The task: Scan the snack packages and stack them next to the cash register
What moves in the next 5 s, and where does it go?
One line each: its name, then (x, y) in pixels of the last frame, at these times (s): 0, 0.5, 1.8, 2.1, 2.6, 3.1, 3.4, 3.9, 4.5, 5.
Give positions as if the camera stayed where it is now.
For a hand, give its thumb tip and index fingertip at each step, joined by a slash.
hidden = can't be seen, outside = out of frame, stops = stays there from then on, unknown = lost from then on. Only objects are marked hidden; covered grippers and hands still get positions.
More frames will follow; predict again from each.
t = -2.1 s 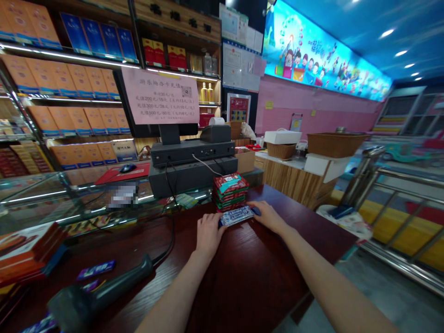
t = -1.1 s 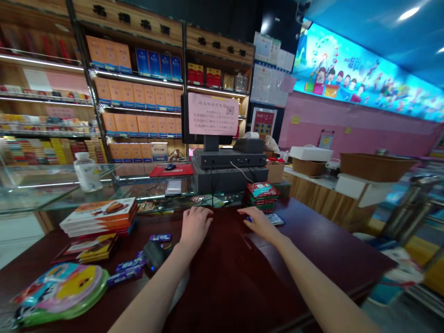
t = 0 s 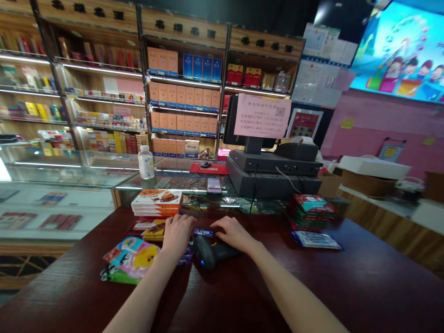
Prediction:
black handheld barcode scanner: (214, 253) (214, 253) (214, 253) (214, 253) (214, 253) (214, 253) (214, 253) (214, 252) (216, 247) (223, 236)
purple candy stick pack: (203, 233) (202, 232) (213, 220) (213, 220) (211, 218) (210, 221) (208, 221) (196, 215) stops
left hand: (193, 225)/(195, 223) (194, 231)/(197, 230) (202, 222)/(204, 218) (202, 222)/(204, 218) (202, 221)/(204, 212) (203, 224)/(206, 216) (200, 223)/(203, 219) (189, 217)/(192, 213) (185, 215)/(187, 211) (186, 215)/(187, 210)
right hand: (218, 234)/(210, 229) (212, 236)/(208, 231) (226, 225)/(220, 212) (226, 224)/(221, 211) (224, 222)/(219, 218) (222, 221)/(218, 220) (221, 225)/(217, 217) (225, 264)/(217, 231) (224, 257)/(219, 232) (230, 247)/(224, 229)

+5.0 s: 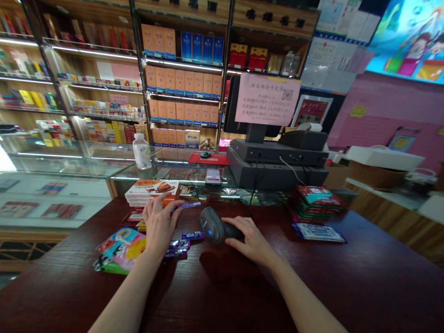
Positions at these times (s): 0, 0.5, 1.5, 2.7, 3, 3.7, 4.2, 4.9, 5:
black handheld barcode scanner: (220, 228) (216, 235) (210, 246) stops
purple candy stick pack: (189, 205) (189, 205) (210, 214) (225, 214) (252, 214) (319, 232) (332, 243) (334, 243) (335, 243)
left hand: (181, 207)/(182, 202) (181, 207)/(183, 202) (199, 216)/(204, 212) (213, 219)/(219, 216) (239, 217)/(247, 215) (309, 235)/(314, 235) (325, 245)/(327, 247) (326, 245)/(330, 242) (326, 245)/(330, 242)
right hand: (227, 240)/(222, 221) (224, 247)/(218, 225) (223, 223)/(224, 205) (237, 221)/(227, 216) (264, 221)/(253, 217) (335, 240)/(323, 234) (350, 249)/(339, 245) stops

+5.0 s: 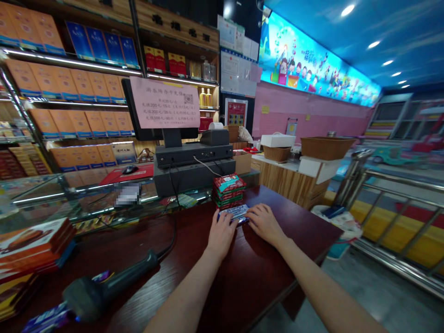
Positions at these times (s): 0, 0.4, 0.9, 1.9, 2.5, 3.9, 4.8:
purple candy stick pack: (50, 315) (50, 315) (50, 315) (50, 315) (50, 316) (86, 258) (89, 253)
left hand: (235, 225)/(238, 220) (220, 225)/(225, 222) (173, 230)/(181, 224) (60, 271)/(80, 262) (55, 300)/(67, 296) (64, 266)/(72, 259) (73, 266)/(78, 257)
right hand: (251, 220)/(245, 217) (240, 221)/(234, 220) (203, 227)/(195, 226) (118, 258)/(108, 264) (117, 262)/(107, 269) (114, 256)/(100, 245) (110, 247)/(102, 247)

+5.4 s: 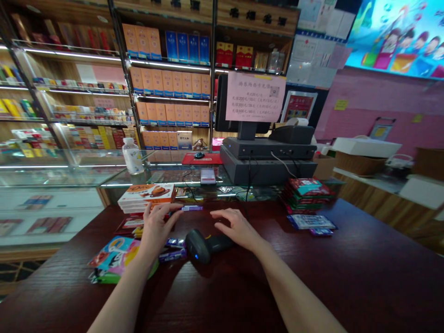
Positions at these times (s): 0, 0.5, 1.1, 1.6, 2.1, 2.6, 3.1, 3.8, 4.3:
black handheld barcode scanner: (206, 245) (206, 246) (210, 233) (208, 236) (206, 250) (207, 250) (207, 248) stops
purple candy stick pack: (191, 208) (185, 205) (186, 204) (188, 206) (189, 207) (189, 208) (190, 207) (198, 210) (203, 208)
left hand: (181, 211)/(182, 208) (175, 208)/(175, 206) (176, 209)/(177, 205) (178, 211)/(179, 206) (178, 210)/(179, 206) (179, 210)/(178, 206) (180, 209)/(180, 206) (188, 212)/(188, 208) (190, 210)/(192, 207)
right hand: (217, 223)/(209, 216) (219, 257)/(209, 233) (221, 244)/(213, 223) (219, 247)/(211, 227) (219, 259)/(208, 238) (218, 263)/(209, 239) (216, 262)/(209, 237) (210, 217)/(206, 209) (216, 210)/(212, 207)

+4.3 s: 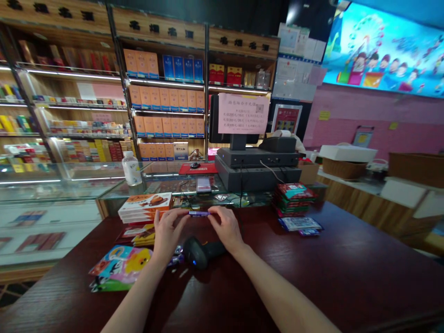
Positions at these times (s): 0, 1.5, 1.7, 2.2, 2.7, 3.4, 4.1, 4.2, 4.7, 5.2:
purple candy stick pack: (198, 214) (280, 218) (297, 220) (322, 223) (323, 225) (323, 225) (310, 227) stops
left hand: (187, 216)/(189, 213) (255, 219)/(256, 216) (270, 223)/(272, 220) (302, 230)/(300, 224) (304, 231)/(303, 226) (302, 231)/(301, 224) (276, 224)/(276, 217) (268, 222)/(268, 215) (228, 212)/(228, 206) (188, 223)/(187, 219)
right hand: (211, 215)/(207, 213) (272, 217)/(268, 212) (287, 221)/(282, 216) (317, 228)/(309, 222) (319, 230)/(312, 224) (322, 231)/(313, 225) (306, 227)/(296, 221) (298, 225)/(289, 219) (256, 221)/(248, 217) (224, 224)/(216, 223)

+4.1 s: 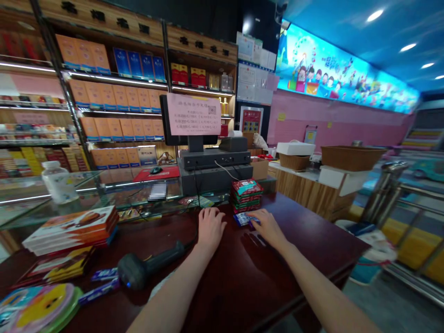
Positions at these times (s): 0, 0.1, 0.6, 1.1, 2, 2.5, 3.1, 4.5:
purple candy stick pack: (98, 292) (98, 292) (98, 292) (98, 292) (106, 276) (120, 253) (132, 240) (141, 230)
left hand: (225, 223)/(225, 215) (217, 222)/(218, 215) (173, 220)/(174, 213) (125, 240)/(127, 235) (101, 283)/(113, 266) (115, 257)/(124, 249) (122, 244)/(131, 230) (131, 236)/(135, 229)
right hand: (253, 220)/(245, 216) (246, 220)/(239, 216) (206, 223)/(199, 220) (172, 233)/(163, 233) (155, 241)/(147, 242) (161, 238)/(154, 239) (162, 238)/(153, 237) (157, 230)/(151, 229)

